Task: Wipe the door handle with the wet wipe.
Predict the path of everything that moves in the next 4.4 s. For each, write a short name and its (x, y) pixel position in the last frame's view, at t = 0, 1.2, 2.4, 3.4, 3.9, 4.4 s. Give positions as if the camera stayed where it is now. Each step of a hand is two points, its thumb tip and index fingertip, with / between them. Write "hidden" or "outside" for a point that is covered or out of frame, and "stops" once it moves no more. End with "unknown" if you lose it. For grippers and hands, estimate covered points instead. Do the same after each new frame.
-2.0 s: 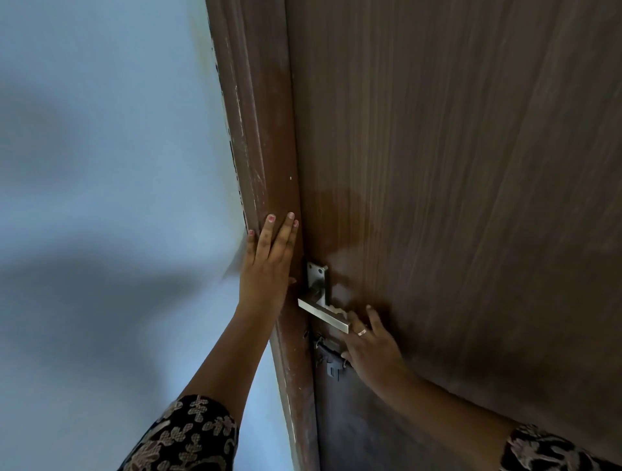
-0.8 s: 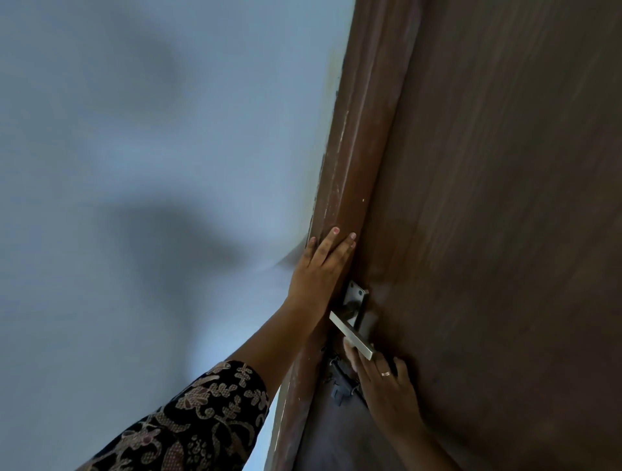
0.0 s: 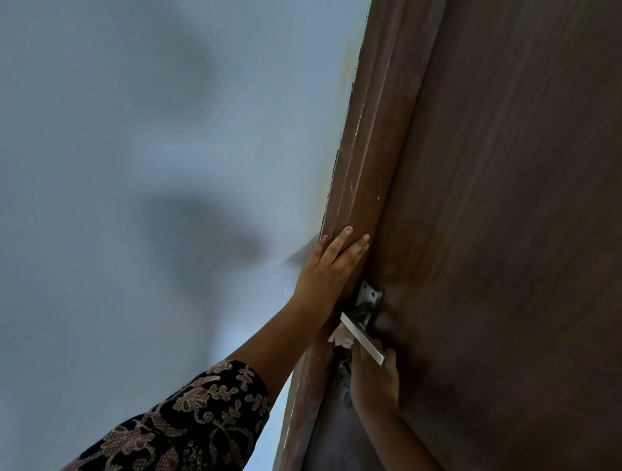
crumpled white wet wipe: (342, 336) hidden (376, 306) (340, 326) (369, 337) (365, 340)
right hand: (355, 378)/(361, 359) (368, 325)/(356, 306) (386, 344)/(387, 308) (341, 330)/(335, 322) (363, 340)/(372, 333) (360, 335)/(364, 338)

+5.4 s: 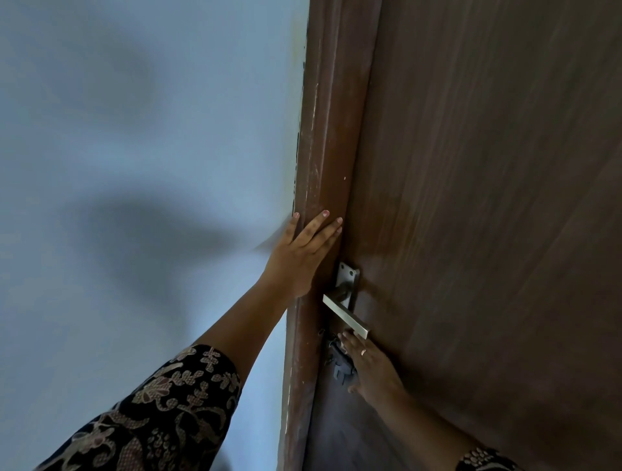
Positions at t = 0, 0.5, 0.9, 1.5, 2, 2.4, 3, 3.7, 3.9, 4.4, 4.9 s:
crumpled white wet wipe: hidden hidden (358, 334) (349, 250) (345, 256) (361, 303) (354, 299) (364, 307) (373, 255) (364, 289) (348, 378)
left hand: (312, 268)/(338, 224) (319, 269)/(341, 227) (320, 269)/(341, 227) (320, 259)/(329, 207) (323, 264)/(332, 208) (323, 264)/(334, 205) (326, 264)/(334, 206) (325, 267)/(335, 208) (323, 267)/(334, 208) (319, 269)/(335, 211) (305, 352)/(306, 326)
right hand: (335, 372)/(330, 329) (326, 365)/(323, 320) (354, 373)/(352, 322) (351, 283)/(337, 243) (338, 294)/(337, 244) (362, 340)/(352, 299) (361, 335)/(351, 299) (368, 346)/(360, 304) (379, 292)/(378, 248) (373, 317)/(364, 279) (356, 384)/(342, 374)

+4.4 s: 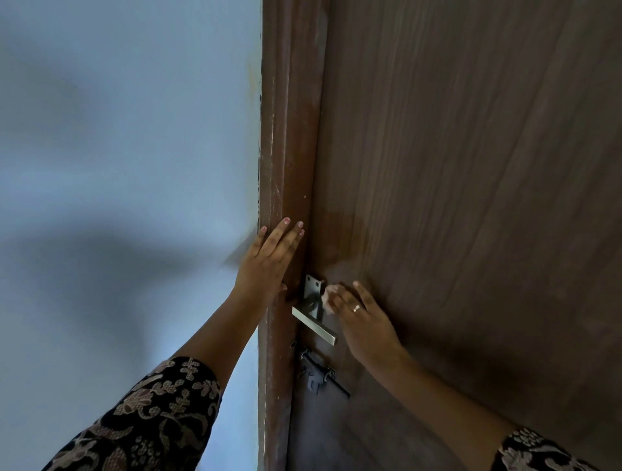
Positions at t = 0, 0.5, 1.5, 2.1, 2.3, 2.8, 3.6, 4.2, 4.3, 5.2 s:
crumpled white wet wipe: (329, 298) (319, 384) (301, 393) (310, 340) (329, 282) hidden hidden hidden hidden hidden
left hand: (287, 283)/(298, 227) (277, 364)/(277, 339) (302, 398)/(296, 396) (310, 361)/(302, 362) (305, 367)/(295, 359) (273, 402)/(264, 396) (281, 408)/(271, 398) (288, 391)/(278, 383) (291, 386)/(282, 379) (271, 390)/(262, 383)
right hand: (340, 324)/(329, 288) (326, 389)/(313, 381) (320, 392)/(307, 401) (315, 361)/(311, 342) (343, 283)/(335, 275) (337, 338)/(336, 324) (317, 318)/(310, 338) (317, 319)/(318, 338) (321, 323)/(324, 346) (326, 311)/(318, 289)

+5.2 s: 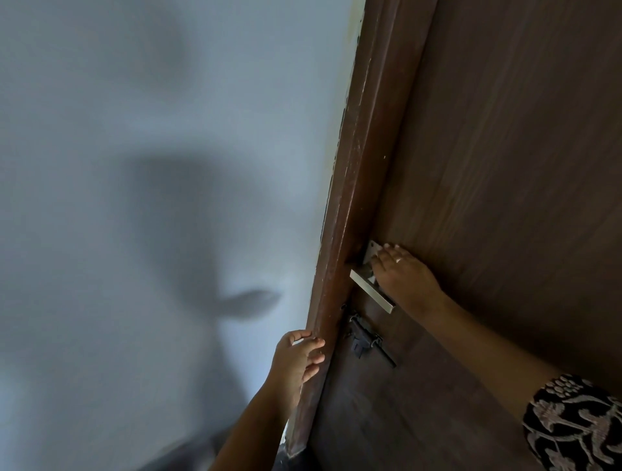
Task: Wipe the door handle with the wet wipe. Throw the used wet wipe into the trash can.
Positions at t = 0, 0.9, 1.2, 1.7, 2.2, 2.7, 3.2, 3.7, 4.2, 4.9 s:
crumpled white wet wipe: hidden (348, 300) (359, 319) (375, 210) (367, 242) (360, 247) hidden hidden hidden outside
left hand: (324, 341)/(315, 334) (320, 342)/(314, 334) (317, 339)/(310, 332) (322, 332)/(315, 324) (319, 335)/(310, 325) (325, 335)/(317, 325) (311, 342)/(304, 333) (335, 343)/(331, 336) (330, 359)/(324, 347) outside
right hand: (385, 280)/(380, 257) (352, 330)/(354, 292) (365, 344)/(365, 305) (384, 234)/(383, 200) (376, 265)/(368, 240) (368, 267)/(359, 239) (359, 266)/(351, 254) (360, 266)/(356, 257) (396, 281)/(391, 275) outside

